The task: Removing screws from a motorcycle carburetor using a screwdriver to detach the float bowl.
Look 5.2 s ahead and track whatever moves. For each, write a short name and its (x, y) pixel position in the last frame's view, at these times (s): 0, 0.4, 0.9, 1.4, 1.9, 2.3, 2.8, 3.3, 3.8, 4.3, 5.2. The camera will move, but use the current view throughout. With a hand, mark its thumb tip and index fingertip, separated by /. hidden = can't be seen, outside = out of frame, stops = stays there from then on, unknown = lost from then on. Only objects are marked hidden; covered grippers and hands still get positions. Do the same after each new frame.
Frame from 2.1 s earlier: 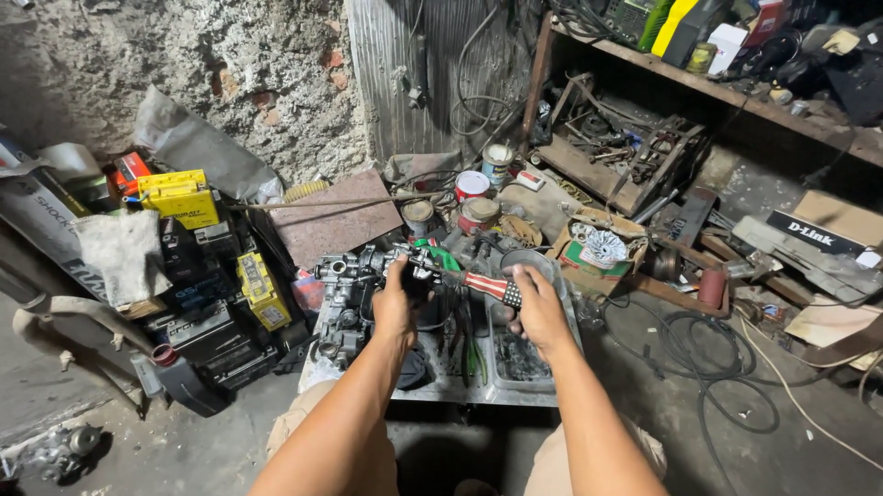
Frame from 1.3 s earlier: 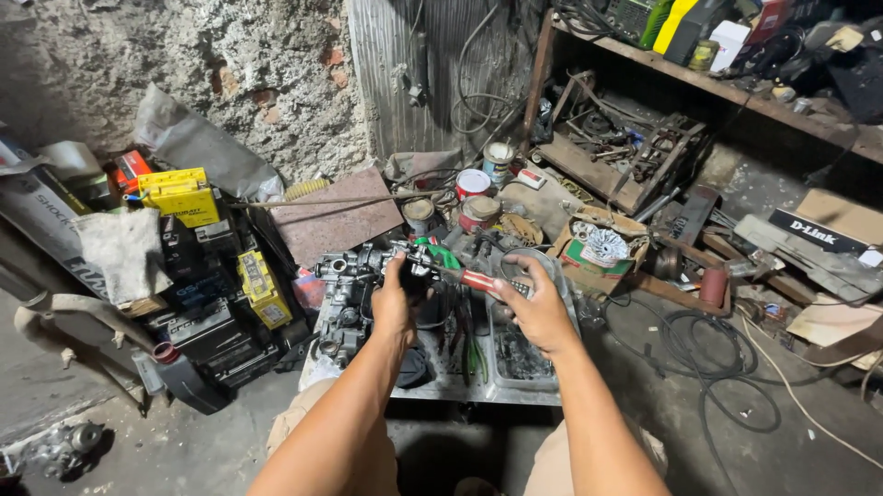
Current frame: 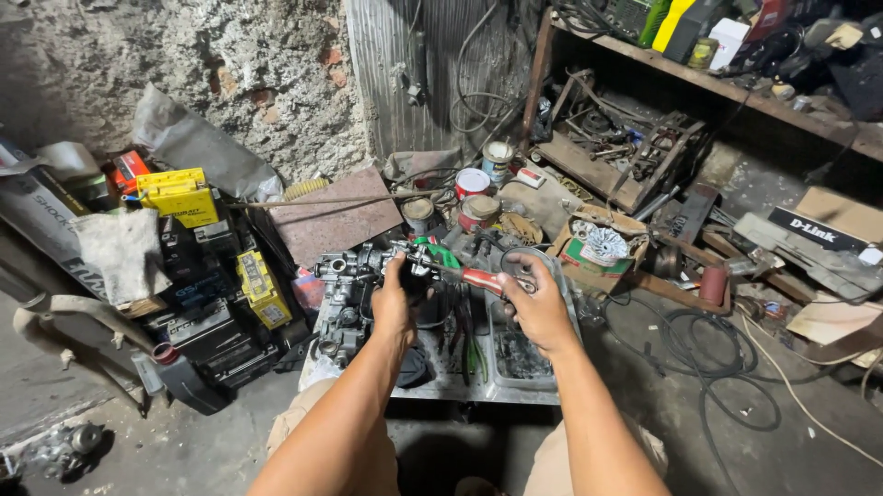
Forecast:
right hand: (501, 278)/(506, 260) (511, 270)/(501, 275) (514, 266)/(504, 268) (498, 278)/(505, 263) (492, 288)/(510, 257) (490, 286)/(495, 277) (498, 278)/(509, 264) (506, 273)/(509, 266) (507, 270)/(508, 259) (512, 266)/(507, 263) (501, 278)/(506, 265)

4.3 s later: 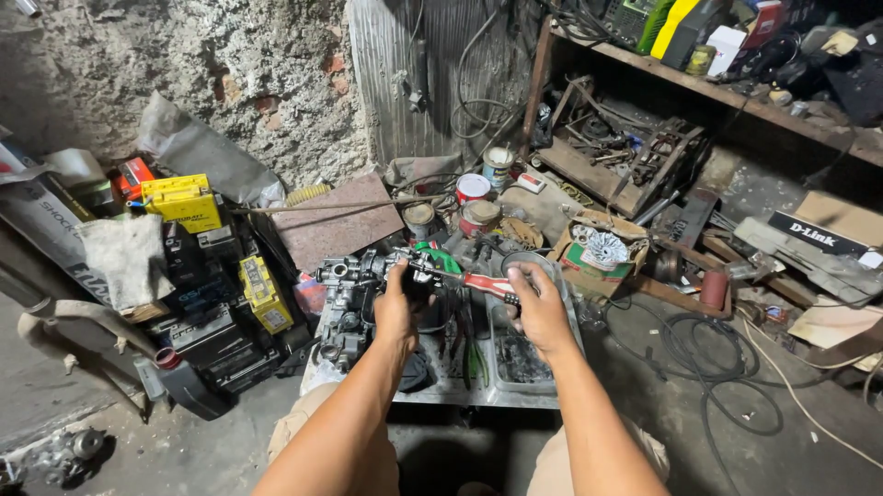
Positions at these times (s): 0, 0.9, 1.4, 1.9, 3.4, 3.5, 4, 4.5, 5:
right hand: (512, 270)/(506, 267) (501, 282)/(506, 270) (504, 279)/(514, 266) (498, 286)/(505, 271) (511, 273)/(504, 275) stops

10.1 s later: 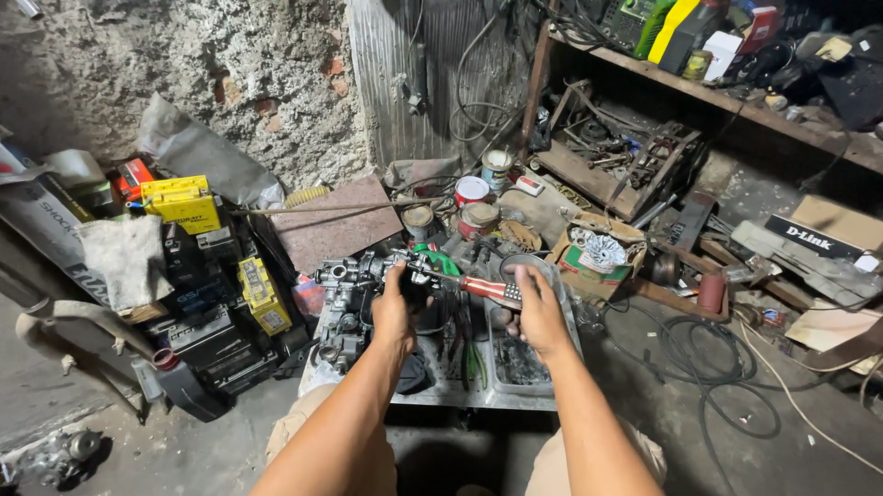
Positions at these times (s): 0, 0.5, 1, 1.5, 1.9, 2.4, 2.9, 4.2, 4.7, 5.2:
right hand: (520, 269)/(506, 274) (499, 282)/(508, 267) (498, 282)/(510, 261) (503, 278)/(504, 265) (518, 273)/(503, 278) (527, 266)/(503, 281) (522, 266)/(504, 280) (509, 277)/(507, 272) stops

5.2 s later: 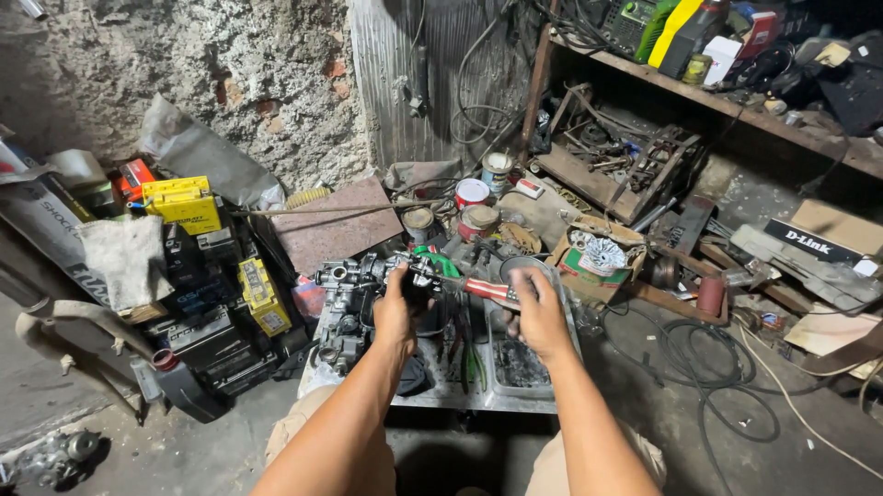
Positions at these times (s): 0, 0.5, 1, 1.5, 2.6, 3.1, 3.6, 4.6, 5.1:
right hand: (515, 276)/(508, 282) (511, 275)/(508, 279) (503, 279)/(508, 271) (500, 286)/(508, 266) (501, 287)/(510, 267) (503, 283)/(514, 264) (504, 285)/(513, 266) (505, 281)/(511, 265) (508, 279)/(510, 273)

